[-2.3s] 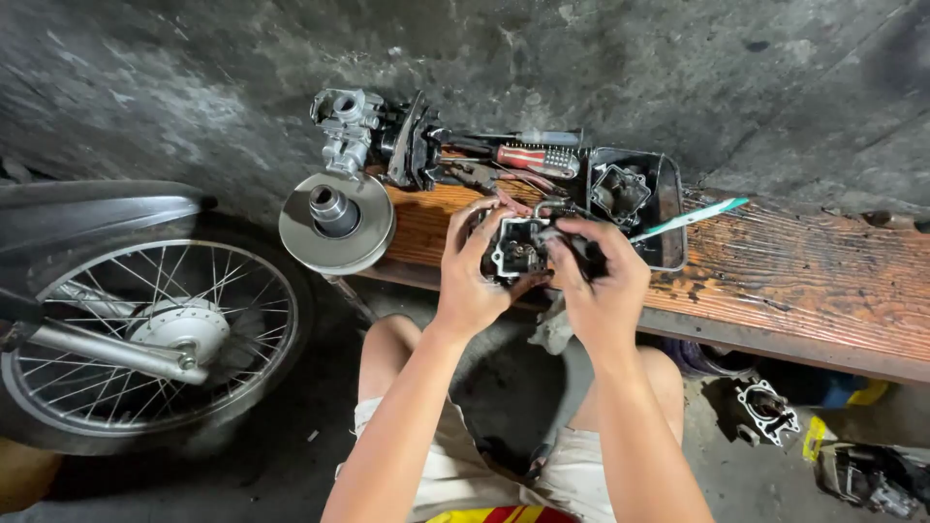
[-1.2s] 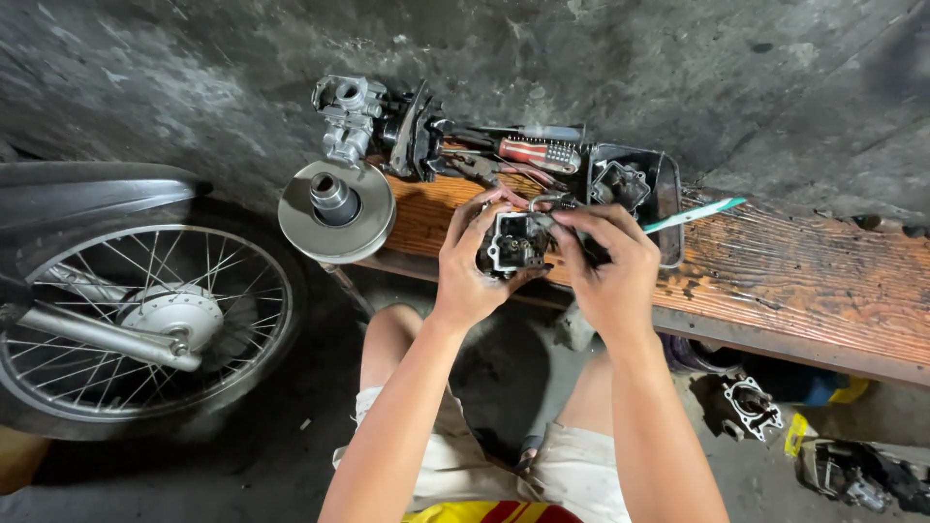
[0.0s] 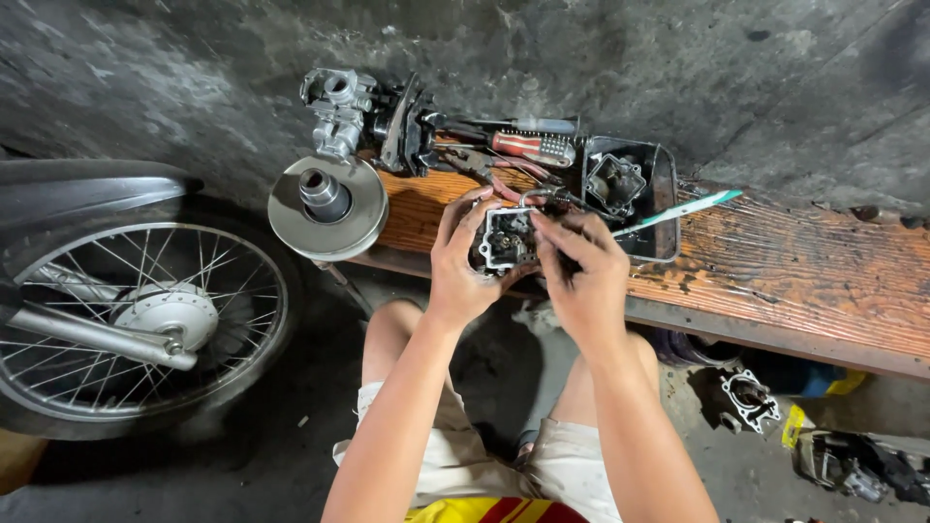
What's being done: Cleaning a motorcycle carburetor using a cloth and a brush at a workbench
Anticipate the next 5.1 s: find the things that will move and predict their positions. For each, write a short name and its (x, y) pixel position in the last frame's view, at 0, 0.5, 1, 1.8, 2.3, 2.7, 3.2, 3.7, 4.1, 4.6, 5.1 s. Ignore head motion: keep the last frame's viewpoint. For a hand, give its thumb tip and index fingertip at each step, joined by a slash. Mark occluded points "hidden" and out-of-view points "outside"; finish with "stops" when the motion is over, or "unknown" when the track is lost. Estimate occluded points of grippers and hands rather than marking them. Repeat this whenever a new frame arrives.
dirty gray cloth: (539, 308) (551, 297) (511, 281) (526, 264) (505, 336) (539, 310) (550, 282) (548, 288) (540, 289) (541, 289) (528, 296)
left hand: (540, 258)/(499, 203) (528, 253)/(497, 201) (507, 241)/(493, 205) (513, 243)/(485, 207) (524, 252)/(495, 203) (533, 257)/(502, 202) (532, 250)/(502, 200) stops
right hand: (548, 234)/(536, 220) (535, 269)/(532, 262) (491, 244)/(488, 246) (501, 223)/(498, 216) (511, 278)/(501, 266) (526, 233)/(525, 229) (520, 224)/(517, 211) (502, 214)/(539, 212) (508, 214)/(533, 216) (560, 220)/(570, 206) (537, 223)/(529, 210)

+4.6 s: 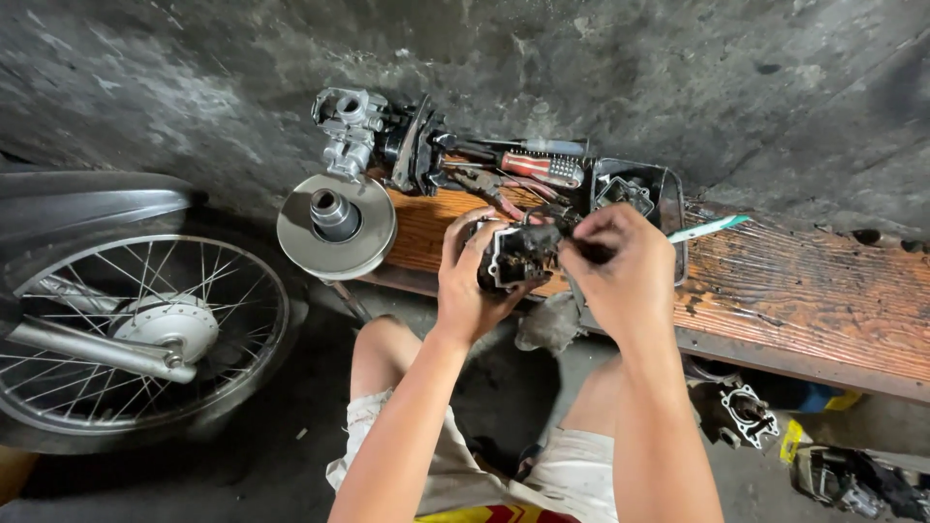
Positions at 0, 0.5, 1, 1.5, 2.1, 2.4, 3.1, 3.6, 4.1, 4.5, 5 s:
dirty gray cloth: (552, 312) (540, 321) (535, 312) (533, 319) (528, 341) (557, 354) (535, 288) (552, 320) (556, 351) (546, 293) (566, 311)
left hand: (537, 275)/(502, 226) (536, 271)/(500, 224) (530, 272)/(503, 223) (519, 269)/(500, 224) (514, 269)/(505, 226) (530, 268)/(498, 222) (515, 272)/(501, 227) (529, 271)/(499, 222) (533, 270)/(500, 227) stops
right hand: (572, 245)/(582, 231) (550, 248)/(542, 235) (541, 296)/(543, 290) (515, 299)/(514, 274) (520, 292)/(510, 269) (584, 282)/(574, 259) (509, 269)/(513, 261) (557, 267)/(551, 243) (571, 266)/(553, 263) (540, 259)/(536, 240) (565, 226)/(555, 208)

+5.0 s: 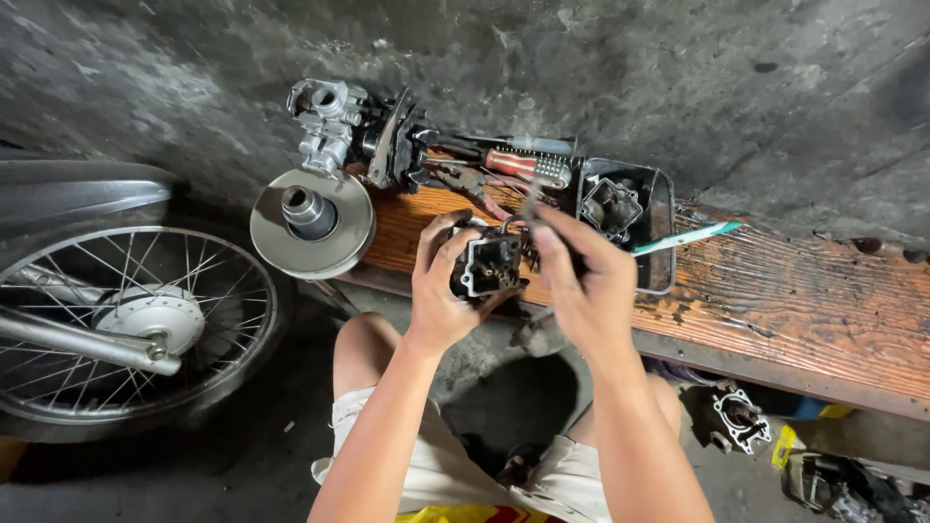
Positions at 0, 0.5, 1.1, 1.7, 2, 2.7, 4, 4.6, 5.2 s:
silver carburetor body: (490, 264) (489, 259) (477, 287) (492, 265) (484, 258) (483, 259) (496, 244) (502, 249) (507, 250)
dirty gray cloth: (541, 323) (543, 314) (515, 340) (534, 328) (531, 330) (530, 319) (538, 309) (535, 335) (529, 363)
left hand: (516, 279)/(476, 233) (518, 277)/(480, 226) (515, 307)/(465, 253) (522, 288)/(482, 230) (502, 276)/(476, 223) (514, 293)/(473, 225) (492, 276)/(482, 222) (494, 272)/(491, 222) (492, 276)/(496, 224)
right hand: (542, 233)/(533, 214) (526, 206)/(500, 208) (541, 250)/(521, 241) (536, 237)/(524, 226) (528, 259)/(513, 240) (534, 278)/(517, 267) (516, 276)/(512, 259) (523, 263)/(506, 252) (547, 263)/(526, 259)

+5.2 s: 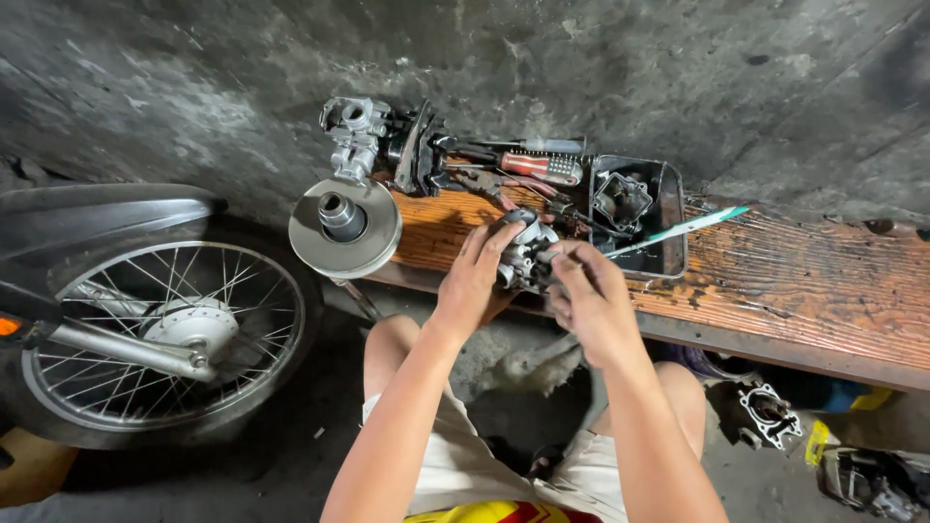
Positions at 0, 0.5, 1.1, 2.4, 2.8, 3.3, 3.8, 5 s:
silver carburetor body: (525, 250) (526, 252) (527, 252) (513, 264) (517, 259) (511, 263) (516, 258) (518, 256)
dirty gray cloth: (552, 352) (544, 329) (543, 325) (571, 320) (553, 316) (546, 316) (544, 312) (545, 324)
left hand: (512, 276)/(514, 226) (515, 290)/(511, 229) (517, 302)/(510, 228) (527, 293)/(513, 224) stops
right hand: (564, 257)/(544, 255) (536, 275)/(535, 263) (529, 272)/(521, 263) (516, 238)/(516, 231) (551, 227)/(549, 227) (525, 238)/(521, 235) (550, 223)/(547, 221) (536, 283)/(539, 281)

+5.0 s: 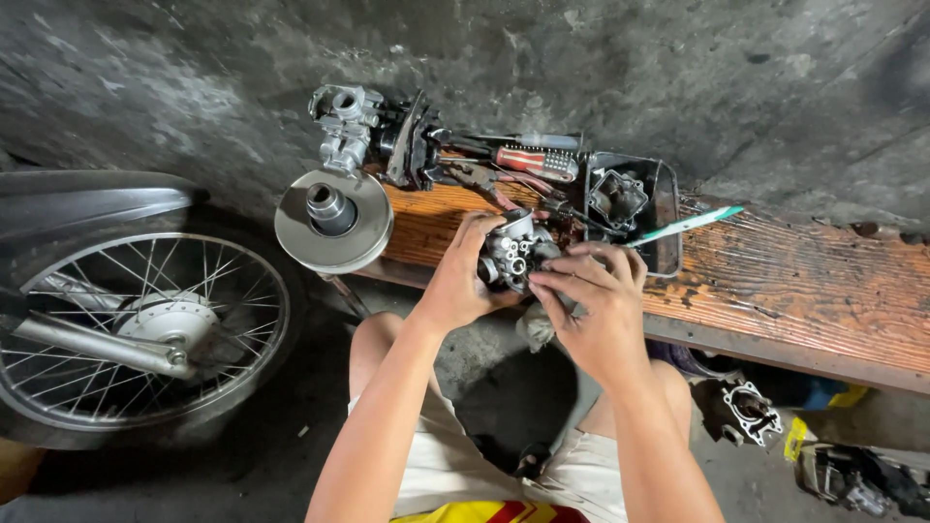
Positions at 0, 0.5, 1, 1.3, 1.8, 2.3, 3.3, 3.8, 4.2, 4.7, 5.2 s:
silver carburetor body: (513, 253) (510, 255) (515, 233) (569, 204) (629, 189) (643, 198) (565, 191) (556, 190) (559, 196) (576, 207) (596, 204)
dirty gray cloth: (541, 323) (539, 325) (566, 306) (593, 320) (619, 305) (628, 321) (637, 283) (632, 281) (637, 277) (636, 300) (634, 298)
left hand: (525, 295)/(504, 224) (525, 293)/(505, 224) (519, 267)/(508, 220) (529, 229)/(578, 207) (593, 199)/(643, 199) (609, 203)/(662, 197) (574, 235)/(546, 167) (564, 234)/(539, 165) (571, 243)/(541, 173) (580, 248)/(562, 183) (593, 254)/(592, 194)
right hand: (532, 281)/(535, 279) (537, 258)/(532, 256) (600, 237)/(601, 230) (604, 233)/(611, 229) (637, 218)/(642, 216) (651, 226)/(666, 222) (675, 127)/(664, 173) (656, 156)/(640, 182) (669, 152)/(643, 170) (644, 212)/(649, 193) (640, 220)/(638, 211)

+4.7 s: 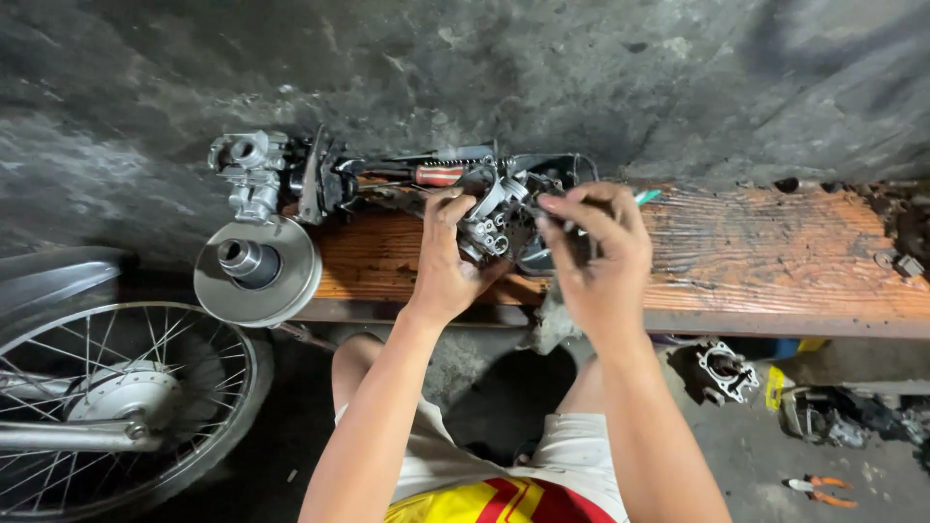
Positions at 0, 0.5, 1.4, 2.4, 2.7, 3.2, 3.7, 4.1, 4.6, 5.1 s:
silver carburetor body: (494, 218) (511, 213) (518, 219) (523, 227) (519, 230) (512, 232) (517, 228) (512, 228) (500, 225) (499, 228)
left hand: (508, 257)/(472, 198) (521, 260)/(502, 205) (522, 254)/(510, 217) (532, 270)/(524, 239) (521, 264)/(523, 241) (504, 269)/(516, 233) (522, 273)/(511, 226) (524, 270)/(501, 225) (516, 263)/(485, 228) (529, 266)/(478, 231)
right hand: (548, 219)/(546, 201) (545, 228)/(539, 221) (550, 236)/(597, 238) (558, 229)/(593, 230) (566, 191)/(599, 194) (560, 228)/(586, 238) (544, 253)/(563, 255) (542, 255)/(555, 257) (541, 254)/(559, 262) (555, 227)/(573, 249)

